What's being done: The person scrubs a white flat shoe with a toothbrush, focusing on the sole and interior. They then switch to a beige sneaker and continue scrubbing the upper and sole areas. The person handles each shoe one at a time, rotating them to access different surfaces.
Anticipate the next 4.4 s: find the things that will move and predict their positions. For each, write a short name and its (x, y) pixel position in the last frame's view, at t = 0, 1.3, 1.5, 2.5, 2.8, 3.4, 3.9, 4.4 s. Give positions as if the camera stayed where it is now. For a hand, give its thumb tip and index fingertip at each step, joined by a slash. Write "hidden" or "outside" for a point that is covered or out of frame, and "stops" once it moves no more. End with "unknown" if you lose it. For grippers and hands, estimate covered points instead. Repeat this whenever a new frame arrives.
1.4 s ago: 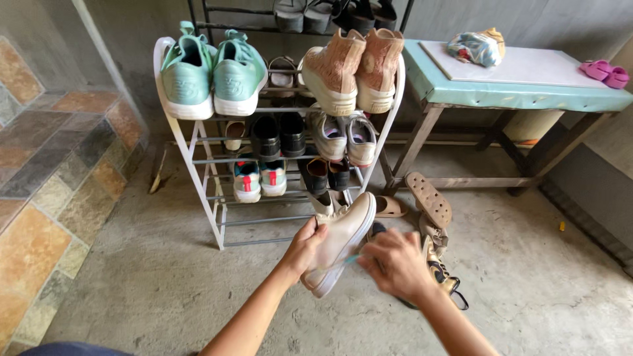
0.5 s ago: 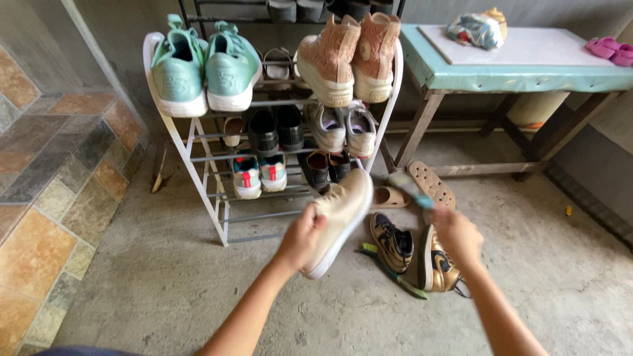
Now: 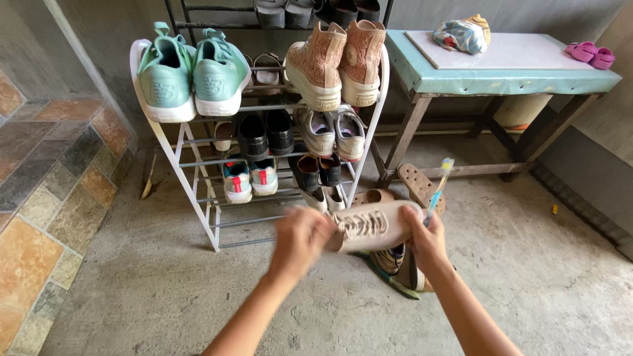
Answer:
beige lace-up sneaker: (368, 227) (339, 220) (317, 201) (299, 224) (292, 205) (317, 206) (323, 221) (315, 209)
blue toothbrush: (436, 196) (398, 185) (351, 219) (359, 220) (368, 213) (353, 219) (375, 203) (346, 221)
left hand: (332, 223)/(324, 225) (309, 211)/(328, 214) (293, 202)/(311, 198) (321, 242)/(321, 242) (316, 228)/(317, 208) (288, 209)/(313, 203) (292, 210)/(312, 215) (283, 205)/(309, 205)
right hand: (407, 210)/(411, 213) (405, 199)/(400, 207) (376, 223)/(372, 221) (372, 234)/(367, 232) (379, 220)/(381, 228) (368, 229)/(370, 230) (390, 216)/(384, 214) (377, 228)/(374, 230)

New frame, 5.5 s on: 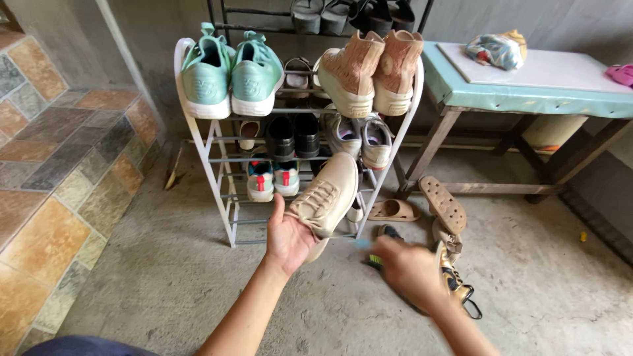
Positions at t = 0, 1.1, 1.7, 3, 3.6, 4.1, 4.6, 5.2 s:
beige lace-up sneaker: (325, 202) (338, 236) (362, 247) (327, 221) (321, 230) (320, 229) (330, 219) (356, 231)
blue toothbrush: (362, 243) (357, 256) (411, 215) (365, 232) (361, 235) (321, 260) (355, 242) (390, 265)
left hand: (275, 193)/(318, 192) (320, 228)/(324, 231) (336, 226)/(351, 242) (301, 213)/(322, 214) (288, 213)/(316, 215) (286, 206)/(317, 208) (318, 210)/(322, 206) (326, 215)/(330, 209)
right hand: (383, 253)/(379, 253) (385, 247)/(379, 248) (393, 214)/(383, 225) (377, 248)/(379, 246) (373, 253)/(381, 256) (332, 280)/(342, 282) (366, 259)/(373, 259) (399, 257)/(365, 256)

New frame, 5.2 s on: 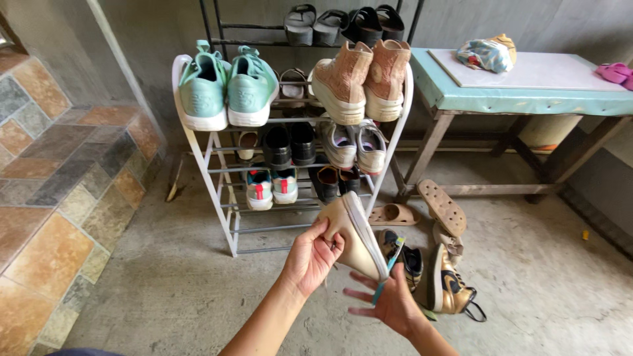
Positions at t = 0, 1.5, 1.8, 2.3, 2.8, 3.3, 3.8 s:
beige lace-up sneaker: (353, 235) (338, 212) (346, 217) (343, 218) (351, 216) (341, 210) (369, 255)
blue toothbrush: (389, 269) (381, 219) (383, 221) (374, 232) (394, 210) (379, 228) (414, 180)
left hand: (322, 221)/(326, 215) (323, 232)/(316, 222) (328, 237)/(323, 226) (319, 235)/(320, 225) (314, 223)/(324, 223) (311, 226)/(321, 236) (331, 246)/(362, 272)
right hand: (396, 260)/(364, 261) (397, 222)/(402, 234) (395, 228)/(400, 237) (393, 238)/(402, 247) (401, 220)/(409, 236) (397, 230)/(405, 240) (408, 209)/(395, 217)

